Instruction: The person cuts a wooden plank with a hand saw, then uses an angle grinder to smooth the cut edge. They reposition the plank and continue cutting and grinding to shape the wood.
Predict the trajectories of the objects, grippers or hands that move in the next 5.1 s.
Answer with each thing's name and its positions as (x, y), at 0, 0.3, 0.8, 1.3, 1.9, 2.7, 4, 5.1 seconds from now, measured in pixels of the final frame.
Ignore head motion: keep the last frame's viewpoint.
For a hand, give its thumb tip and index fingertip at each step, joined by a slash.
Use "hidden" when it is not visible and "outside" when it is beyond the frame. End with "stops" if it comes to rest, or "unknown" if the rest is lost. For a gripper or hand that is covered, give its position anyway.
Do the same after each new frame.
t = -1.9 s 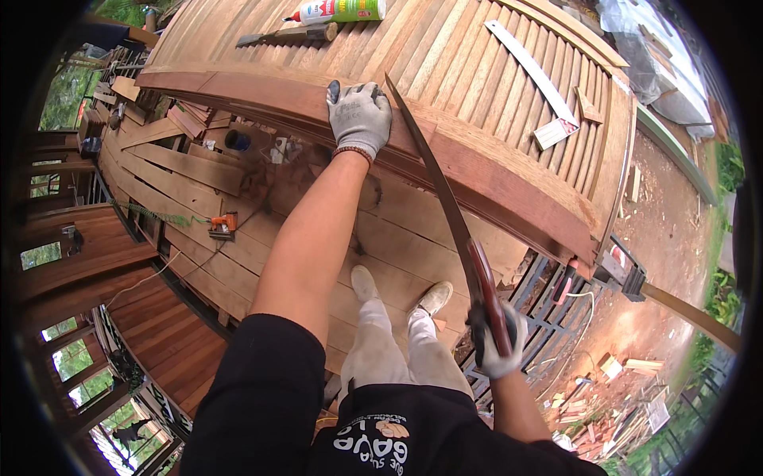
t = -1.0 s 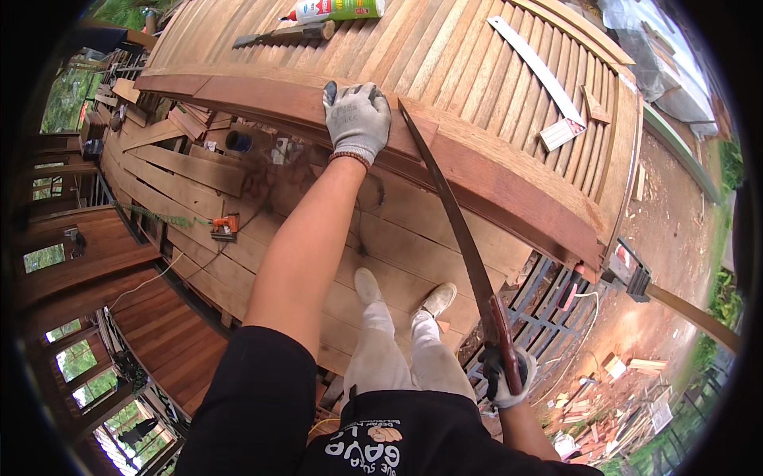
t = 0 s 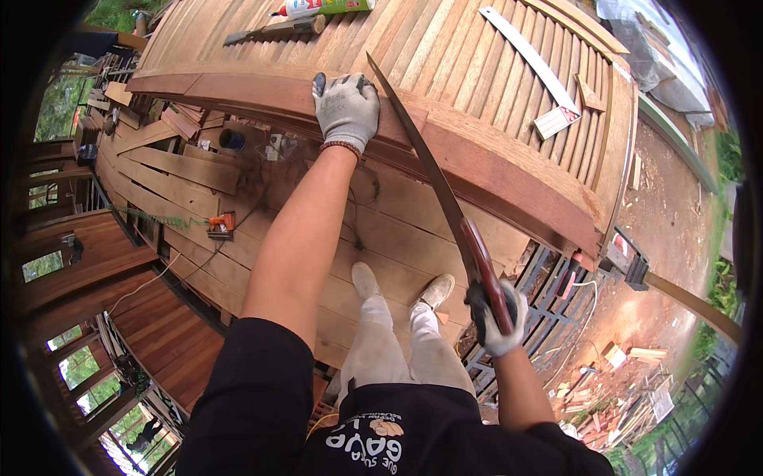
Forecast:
hand saw with reddish-brown handle: (448, 202) (435, 158) (455, 222) (592, 189) (573, 232) (578, 195) (574, 110) (479, 327)
reddish wooden plank with angled end: (293, 95) (296, 91) (292, 97) (304, 94) (304, 105) (320, 118) (285, 88) (354, 102)
left hand: (369, 83)/(366, 87) (371, 84)/(368, 84) (368, 87)/(365, 87) (369, 88)/(367, 89) (311, 85)/(260, 98) (336, 96)/(275, 107) (293, 109)/(278, 67) (335, 119)/(358, 83)
right hand: (473, 299)/(474, 286) (464, 270)/(462, 267) (472, 313)/(473, 306) (562, 390)/(543, 365) (546, 345)/(552, 331) (571, 287)/(579, 271) (575, 239)/(579, 217) (396, 394)/(415, 389)

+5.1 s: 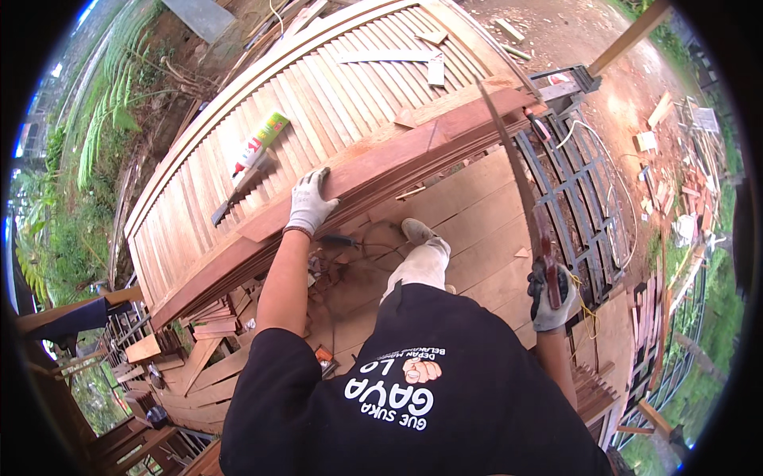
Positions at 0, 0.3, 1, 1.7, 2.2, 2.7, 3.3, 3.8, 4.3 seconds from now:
hand saw with reddish-brown handle: (526, 196) (494, 238) (463, 196) (421, 190) (410, 206) (422, 165) (399, 233) (414, 179) (415, 174)
reddish wooden plank with angled end: (335, 181) (326, 178) (348, 174) (354, 169) (355, 176) (356, 173) stops
left hand: (336, 200)/(325, 168) (331, 197)/(315, 165) (384, 180)/(368, 144) (389, 176)/(372, 138) (390, 171)/(386, 138) stops
right hand: (539, 283)/(543, 267) (508, 325)/(509, 315) (454, 292)/(455, 283) (397, 262)/(401, 256) (381, 270)/(389, 266) (390, 250)/(396, 245) (378, 271)/(383, 267) (380, 262)/(387, 260) (383, 255)/(389, 252)

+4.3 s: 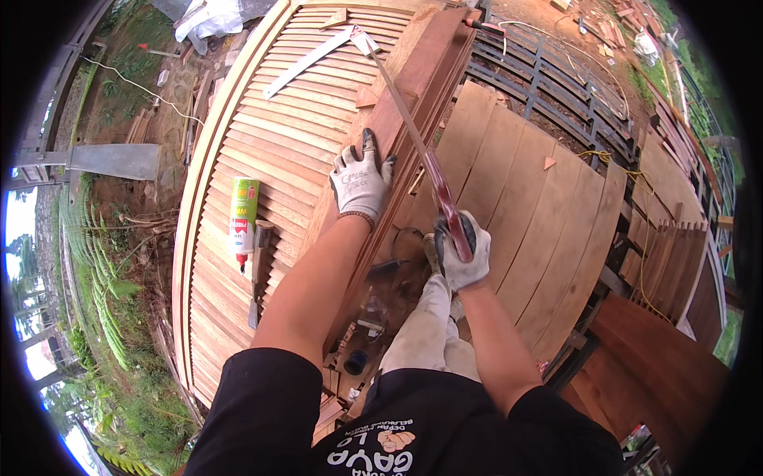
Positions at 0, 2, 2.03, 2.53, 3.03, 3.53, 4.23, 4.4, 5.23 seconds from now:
hand saw with reddish-brown handle: (420, 143) (429, 196) (431, 200) (425, 170) (411, 125) (419, 175) (410, 130) (427, 210) (446, 203)
left hand: (390, 161)/(364, 132) (368, 166)/(352, 131) (369, 165)/(353, 130) (384, 163)/(363, 128) (387, 163)/(363, 130) (376, 164)/(355, 132) (373, 162)/(355, 129) (376, 164)/(355, 131) (388, 163)/(364, 132)
right hand: (447, 245)/(451, 238) (434, 277)/(442, 262) (435, 279)/(443, 263) (436, 233)/(441, 224) (436, 220)/(440, 212) (436, 256)/(443, 245) (411, 216)/(424, 202) (442, 270)/(449, 257) (455, 278)/(459, 269)

